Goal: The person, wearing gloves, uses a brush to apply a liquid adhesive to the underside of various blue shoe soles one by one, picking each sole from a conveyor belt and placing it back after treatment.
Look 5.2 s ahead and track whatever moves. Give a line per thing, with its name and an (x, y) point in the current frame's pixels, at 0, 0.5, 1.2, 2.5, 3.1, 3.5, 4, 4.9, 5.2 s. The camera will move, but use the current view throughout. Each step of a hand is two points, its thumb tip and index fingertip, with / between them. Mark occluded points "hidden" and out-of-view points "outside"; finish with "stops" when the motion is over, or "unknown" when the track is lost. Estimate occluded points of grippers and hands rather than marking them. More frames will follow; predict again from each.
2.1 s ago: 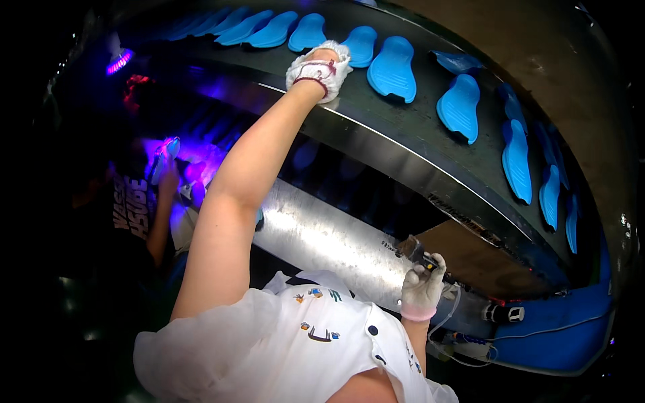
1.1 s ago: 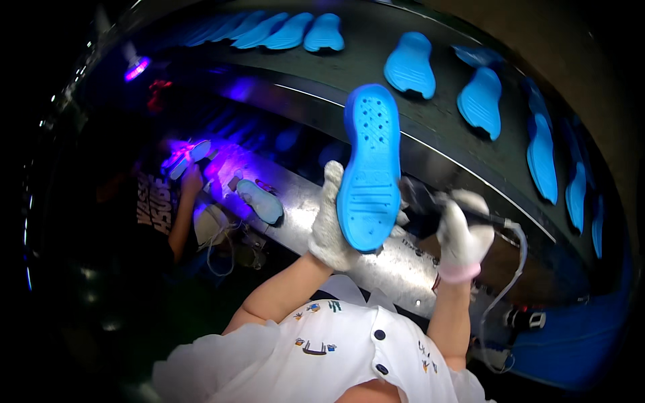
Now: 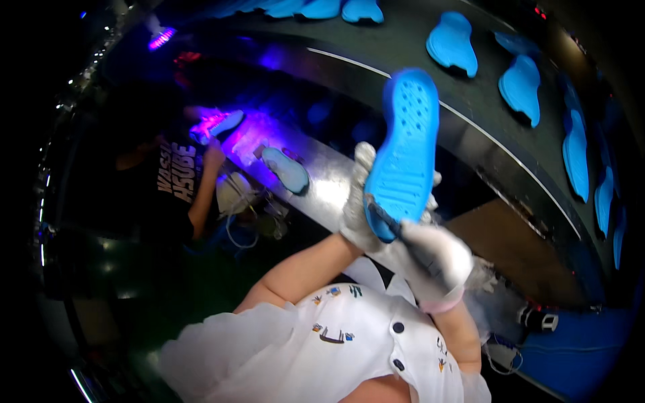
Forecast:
blue shoe sole: (403, 153) (420, 167) (418, 198) (439, 62) (482, 66) stops
blue shoe sole: (362, 10) (362, 10) (362, 10) (362, 10) (380, 15) (374, 91) (425, 165) (423, 166) (429, 165)
black glue brush with feed tube: (405, 239) (398, 248) (425, 251) (495, 251) (484, 235) (488, 222) (458, 185) (440, 221) (427, 229)
left hand: (356, 146)/(428, 159) (373, 137)/(420, 155) (415, 152)/(422, 176) (406, 32)/(463, 67) (374, 41)/(365, 34) (290, 75)/(364, 83) (371, 139)/(436, 155) (375, 136)/(441, 156) (389, 132)/(439, 157)
right hand: (407, 236)/(416, 222) (395, 249)/(392, 235) (417, 256)/(412, 242) (474, 252)/(493, 240) (481, 239)/(487, 231) (496, 224)/(493, 216) (446, 189)/(456, 178) (421, 237)/(428, 223) (423, 244)/(421, 231)

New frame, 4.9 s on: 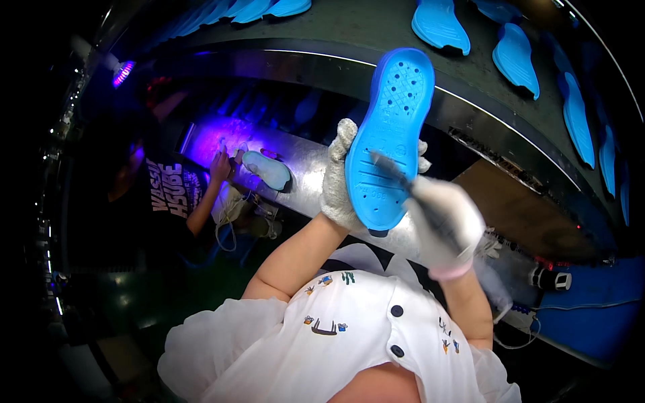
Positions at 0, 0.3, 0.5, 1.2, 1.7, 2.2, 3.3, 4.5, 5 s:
blue shoe sole: (389, 141) (394, 139) (400, 170) (382, 167) (387, 171) (371, 159) (354, 14) stops
blue shoe sole: (289, 6) (289, 6) (289, 6) (289, 6) (289, 6) (289, 6) (302, 5) (355, 117) (367, 124)
black glue brush with feed tube: (415, 196) (404, 206) (392, 224) (397, 232) (375, 252) (391, 224) (460, 193) (406, 115) (425, 154)
left hand: (332, 120)/(409, 127) (345, 114)/(406, 128) (386, 130)/(400, 141) (386, 122)/(403, 127) (389, 127)/(414, 127) (376, 118)/(395, 121) (300, 23)/(294, 13) (307, 135)/(370, 125) (317, 135)/(392, 136)
right hand: (399, 216)/(402, 201) (403, 222)/(397, 210) (396, 231)/(383, 217) (401, 243)/(396, 227) (381, 259)/(373, 244) (395, 239)/(385, 227) (456, 198)/(460, 186) (392, 123)/(400, 112) (394, 163)/(400, 148)

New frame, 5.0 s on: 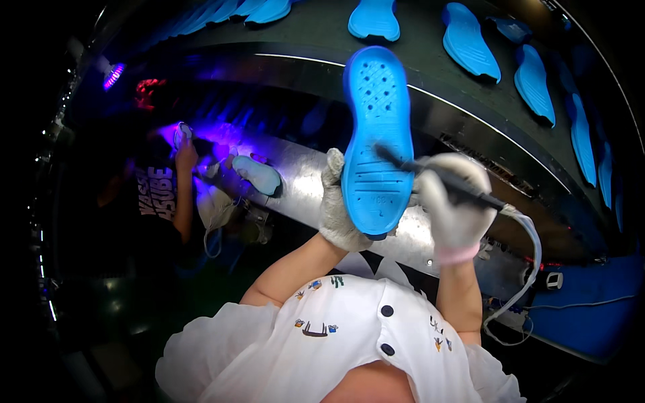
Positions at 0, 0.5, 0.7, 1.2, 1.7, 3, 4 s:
blue shoe sole: (377, 141) (364, 128) (376, 130) (390, 173) (370, 163) (282, 11) (308, 4)
black glue brush with feed tube: (438, 178) (372, 248) (388, 211) (393, 216) (402, 215) (446, 199) (466, 203)
left hand: (320, 149)/(398, 151) (310, 128)/(394, 129) (320, 117)/(390, 131) (367, 135)/(373, 148) (355, 113)/(376, 140) (279, 38)/(266, 31) (309, 26)/(305, 17)
right hand: (406, 185)/(414, 172) (374, 232)/(371, 220) (387, 218)/(387, 209) (379, 231)/(377, 219) (395, 234)/(390, 216) (445, 206)/(450, 190) (468, 208)/(470, 196)

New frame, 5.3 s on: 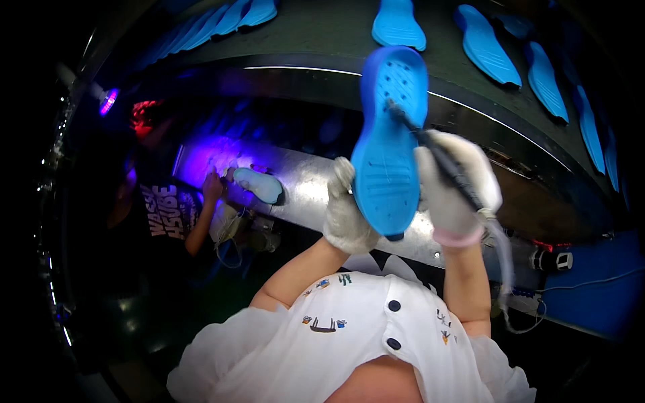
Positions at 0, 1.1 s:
blue shoe sole: (390, 141) (364, 136)
black glue brush with feed tube: (435, 156) (396, 205)
left hand: (318, 158)/(393, 152) (300, 129)/(385, 131)
right hand: (417, 162)/(426, 151) (372, 222)/(375, 203)

